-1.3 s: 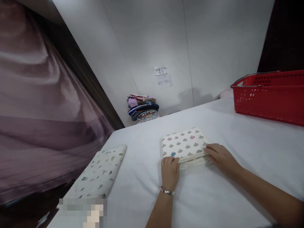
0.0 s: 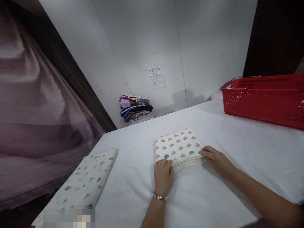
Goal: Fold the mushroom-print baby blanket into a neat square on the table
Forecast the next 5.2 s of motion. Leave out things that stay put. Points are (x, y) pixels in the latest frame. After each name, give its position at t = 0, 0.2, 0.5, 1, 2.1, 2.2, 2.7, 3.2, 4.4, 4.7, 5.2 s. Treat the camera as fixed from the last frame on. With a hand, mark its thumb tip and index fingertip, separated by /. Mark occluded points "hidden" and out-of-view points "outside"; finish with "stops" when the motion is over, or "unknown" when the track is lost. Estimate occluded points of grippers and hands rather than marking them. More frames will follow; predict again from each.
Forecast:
left hand: (170, 167)/(174, 162) (170, 168)/(174, 162) (172, 168)/(174, 163) (174, 168)/(174, 163) (174, 165)/(174, 164) (174, 165)/(174, 164) (175, 166)/(175, 164) (175, 166)/(175, 164) (180, 162)/(180, 163) (180, 165)/(181, 163) (165, 171)/(168, 165)
right hand: (207, 156)/(199, 154) (208, 157)/(199, 154) (200, 163)/(193, 157) (193, 160)/(189, 159) (191, 162)/(189, 160) (190, 161)/(188, 161) (191, 159)/(188, 161) (190, 160)/(190, 162) (191, 158)/(188, 158) (199, 157)/(191, 156) (206, 157)/(201, 157)

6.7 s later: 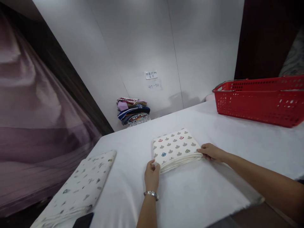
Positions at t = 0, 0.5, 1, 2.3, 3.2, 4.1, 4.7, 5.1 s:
mushroom-print baby blanket: (176, 148) (176, 149) (179, 151) (180, 155) (177, 155) (178, 155) (177, 156) (179, 156)
left hand: (158, 164)/(155, 161) (158, 160)/(152, 159) (158, 165)/(151, 160) (160, 174)/(155, 165) (160, 175)/(159, 170) stops
right hand: (195, 151)/(203, 154) (194, 145)/(199, 150) (197, 150)/(199, 141) (180, 147)/(180, 139) (154, 157)/(154, 147) (170, 150)/(171, 141) (176, 149)/(176, 141) (178, 146)/(179, 138)

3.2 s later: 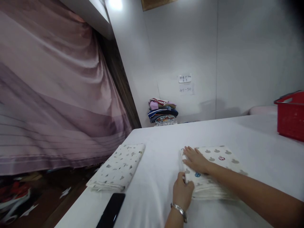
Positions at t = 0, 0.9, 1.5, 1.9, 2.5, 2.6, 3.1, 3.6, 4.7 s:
left hand: (190, 184)/(189, 178) (190, 184)/(189, 177) (190, 183)/(190, 177) (191, 183)/(190, 177) (190, 183)/(189, 178) (190, 184)/(190, 178) (190, 183)/(190, 179) (180, 155)/(179, 147) (181, 151)/(183, 149)
right hand: (184, 162)/(184, 151) (203, 160)/(203, 150) (210, 162)/(209, 152) (214, 159)/(214, 150) (193, 167)/(191, 155) (190, 165)/(189, 154) (186, 164)/(185, 154) (218, 172)/(213, 159) (219, 176)/(212, 162)

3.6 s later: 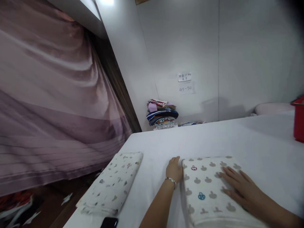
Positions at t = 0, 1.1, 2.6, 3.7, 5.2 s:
mushroom-print baby blanket: (219, 189) (219, 188) (221, 189) (195, 182) (196, 182)
left hand: (181, 168)/(180, 157) (182, 162)/(185, 159) (194, 180)/(191, 183) (187, 210)/(193, 197) (202, 221)/(201, 213)
right hand: (227, 192)/(219, 174) (227, 197)/(218, 178) (250, 173)/(246, 184) (230, 213)/(227, 214) (209, 202)/(205, 203)

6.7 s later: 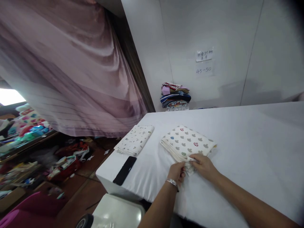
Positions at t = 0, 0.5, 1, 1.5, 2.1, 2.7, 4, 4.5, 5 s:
left hand: (185, 161)/(183, 168) (186, 163)/(183, 168) (187, 162)/(184, 168) (186, 164)/(183, 169) (184, 159)/(183, 169) (183, 157)/(181, 164) (180, 143)/(177, 150) (184, 156)/(182, 163) (186, 160)/(185, 167)
right hand: (192, 161)/(188, 158) (190, 160)/(188, 162) (190, 160)/(188, 161) (192, 163)/(185, 160) (193, 170)/(183, 162) (213, 148)/(207, 140) (209, 143)/(208, 137) (215, 144)/(209, 140) (216, 144)/(210, 141)

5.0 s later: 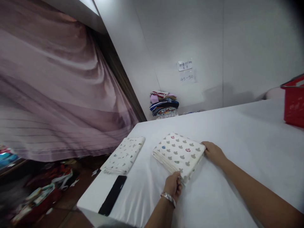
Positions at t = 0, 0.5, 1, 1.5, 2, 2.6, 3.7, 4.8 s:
left hand: (179, 171)/(179, 179) (177, 171)/(177, 165) (154, 160)/(156, 158) (155, 154)/(157, 148) (155, 151)/(156, 149) (157, 153)/(157, 152) (153, 155)/(153, 156) (154, 154)/(155, 152)
right hand: (206, 149)/(200, 146) (190, 163)/(186, 152) (181, 171)/(176, 160) (177, 174)/(174, 166) (176, 170)/(175, 171) (178, 160)/(177, 160) (175, 170)/(173, 168) (180, 178)/(171, 171)

